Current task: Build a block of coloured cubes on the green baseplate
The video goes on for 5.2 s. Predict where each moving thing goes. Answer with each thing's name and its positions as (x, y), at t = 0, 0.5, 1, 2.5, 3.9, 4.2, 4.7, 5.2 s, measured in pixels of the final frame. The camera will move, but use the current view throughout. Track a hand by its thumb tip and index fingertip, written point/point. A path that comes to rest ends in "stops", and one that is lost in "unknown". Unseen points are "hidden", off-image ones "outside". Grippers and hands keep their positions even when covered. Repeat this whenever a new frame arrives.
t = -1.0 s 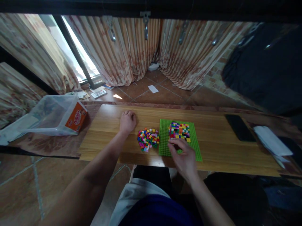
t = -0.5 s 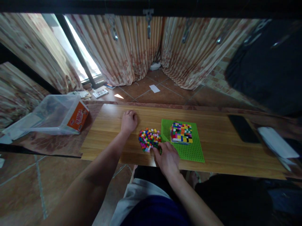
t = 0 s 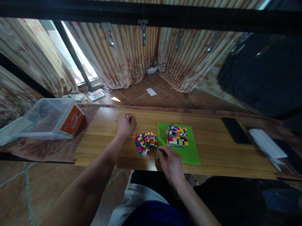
small dark green cube: (159, 150) (172, 135) (170, 135) hidden hidden hidden hidden hidden
right hand: (160, 151)/(156, 149) (174, 137)/(171, 135) (173, 135)/(171, 134) (177, 141)/(173, 137) (178, 140)/(174, 137) (177, 136)/(173, 132) (175, 136)/(171, 128) (175, 135)/(173, 128)

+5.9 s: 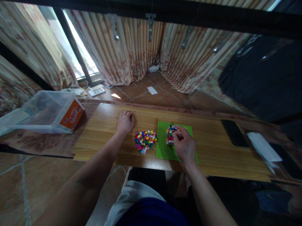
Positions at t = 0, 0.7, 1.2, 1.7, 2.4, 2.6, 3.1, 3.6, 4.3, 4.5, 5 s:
small pink cube: hidden (155, 138) (154, 138) (154, 138) (157, 139) (171, 139) (175, 133) (174, 133) hidden hidden hidden
right hand: (175, 134)/(174, 127) (158, 144)/(151, 139) (156, 139)/(153, 137) (154, 139)/(152, 139) (159, 141)/(155, 139) (173, 141)/(170, 139) (177, 134)/(176, 133) (175, 135)/(176, 132) (178, 135)/(178, 131) stops

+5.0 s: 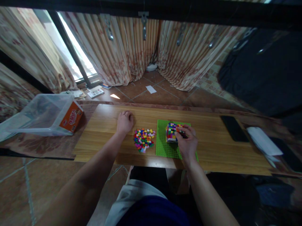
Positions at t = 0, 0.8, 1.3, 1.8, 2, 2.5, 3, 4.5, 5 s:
small dark cube: hidden (151, 146) (150, 144) (161, 140) (169, 137) (175, 132) (176, 131) hidden hidden
right hand: (177, 132)/(177, 129) (156, 148)/(152, 144) (152, 146)/(148, 142) (163, 142)/(159, 139) (172, 139)/(168, 136) (176, 132)/(175, 132) (178, 131)/(175, 130) (178, 131)/(180, 127) (174, 134)/(185, 127)

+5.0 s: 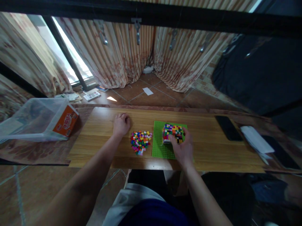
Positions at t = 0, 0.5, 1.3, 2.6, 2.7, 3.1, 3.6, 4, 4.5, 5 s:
small pale pink cube: (140, 153) (140, 153) (140, 154) (177, 133) (176, 133) (176, 133) (177, 132) (178, 131) hidden hidden
right hand: (170, 135)/(181, 128) (167, 139)/(183, 127) (142, 155)/(140, 154) (180, 133)/(174, 132) (179, 133)/(174, 132) (178, 133)/(174, 134) (179, 132)/(176, 132) (179, 131)/(177, 131) (178, 131)/(176, 132) (171, 141)/(168, 140)

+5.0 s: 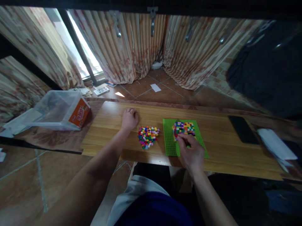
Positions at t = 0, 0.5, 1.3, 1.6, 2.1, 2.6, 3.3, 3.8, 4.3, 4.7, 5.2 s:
small coloured cube: hidden (151, 144) (164, 141) (189, 132) (188, 129) (189, 129) (190, 130) hidden hidden hidden hidden
small light blue cube: hidden hidden hidden (146, 147) (146, 147) (146, 147) (146, 147) (146, 147) (148, 146) (153, 145) (151, 142)
right hand: (179, 138)/(176, 137) (152, 146)/(149, 144) (167, 144)/(161, 140) (192, 135)/(187, 132) (190, 131)/(185, 128) (190, 129)/(188, 127) (189, 129)/(188, 125) (157, 148)/(153, 147) (149, 148)/(148, 147) (152, 147)/(151, 145) (152, 144)/(149, 144)

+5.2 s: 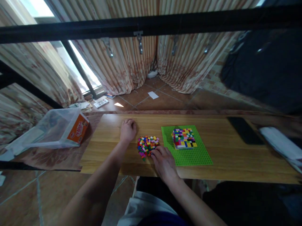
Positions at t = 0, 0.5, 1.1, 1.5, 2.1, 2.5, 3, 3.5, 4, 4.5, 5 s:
small light blue cube: (152, 153) (160, 150) (191, 137) (190, 136) (189, 133) (188, 134) hidden hidden hidden hidden hidden
small white cube: hidden (157, 154) (157, 154) (157, 154) (157, 154) (157, 154) (157, 154) (157, 154) (156, 152) (157, 149) (187, 143)
right hand: (153, 154)/(150, 155) (163, 152)/(158, 150) (192, 138)/(187, 137) (192, 137)/(187, 135) (191, 132)/(192, 129) (189, 132)/(189, 130) (201, 136)/(198, 133) (165, 154)/(163, 152) (157, 152)/(155, 150) (158, 149)/(155, 149) (189, 146)/(185, 142)

